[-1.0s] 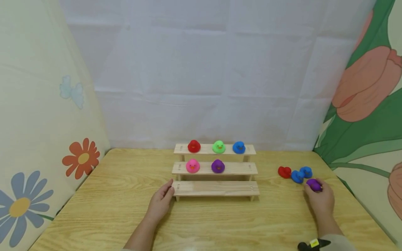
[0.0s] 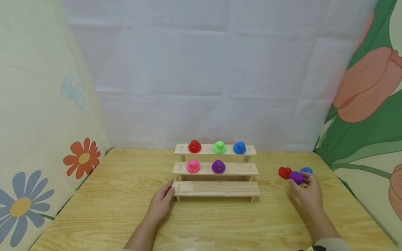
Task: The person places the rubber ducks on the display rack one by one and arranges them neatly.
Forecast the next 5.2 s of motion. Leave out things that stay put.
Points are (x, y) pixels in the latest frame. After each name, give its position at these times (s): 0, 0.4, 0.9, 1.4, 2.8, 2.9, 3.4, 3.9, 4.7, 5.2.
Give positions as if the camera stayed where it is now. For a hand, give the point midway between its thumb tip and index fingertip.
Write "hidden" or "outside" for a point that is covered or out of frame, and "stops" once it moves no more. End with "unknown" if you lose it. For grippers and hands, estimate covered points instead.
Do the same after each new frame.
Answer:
purple rubber duck: (297, 178) (291, 175) (283, 171) (274, 169) (246, 168) (246, 168) (242, 167) stops
right hand: (281, 175) (274, 173) (268, 169) (260, 167) (233, 166) (232, 166) (229, 165) (227, 165) (230, 164) (243, 164)

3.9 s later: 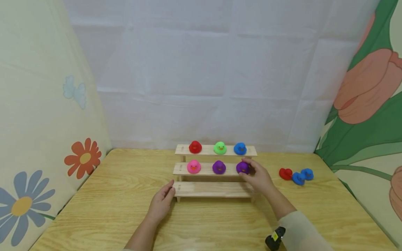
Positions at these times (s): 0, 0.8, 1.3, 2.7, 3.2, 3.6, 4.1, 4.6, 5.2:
right hand: (228, 165) (230, 164) (244, 165) (279, 170) (284, 173) (283, 174) (283, 175) stops

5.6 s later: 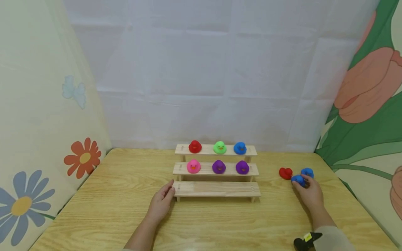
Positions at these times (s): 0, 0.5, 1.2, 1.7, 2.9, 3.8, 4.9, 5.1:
blue rubber duck: (298, 180) (294, 179) (284, 178) (274, 179) (251, 182) (226, 185) (204, 186) (201, 186)
right hand: (283, 177) (279, 176) (269, 175) (259, 175) (236, 178) (211, 182) (188, 184) (185, 184)

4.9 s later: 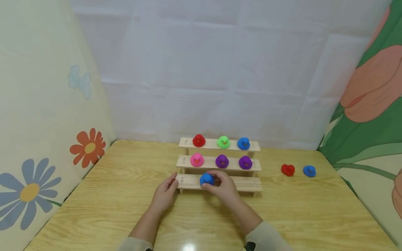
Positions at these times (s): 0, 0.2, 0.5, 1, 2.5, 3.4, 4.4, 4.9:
blue rubber duck: (207, 180) (204, 180) (199, 180) (196, 180) stops
right hand: (192, 177) (188, 177) (184, 178) (180, 178) (183, 177) (205, 176) (233, 175) (247, 172)

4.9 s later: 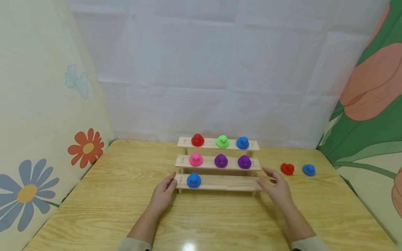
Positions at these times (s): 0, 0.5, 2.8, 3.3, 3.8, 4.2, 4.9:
red rubber duck: (287, 169) (287, 169) hidden (282, 169) (281, 169) (280, 170) (276, 170)
right hand: (246, 172) (260, 169) unknown

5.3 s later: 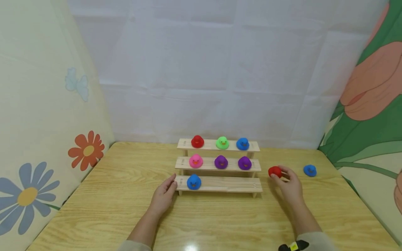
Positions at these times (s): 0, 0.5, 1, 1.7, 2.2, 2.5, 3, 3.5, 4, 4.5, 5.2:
red rubber duck: (275, 172) (270, 174) (262, 177) (247, 180) (236, 182) (230, 183) (223, 183) stops
right hand: (261, 169) (256, 171) (248, 173) (233, 177) (221, 179) (216, 180) (209, 180) (207, 181) (206, 181) (208, 180) (222, 179)

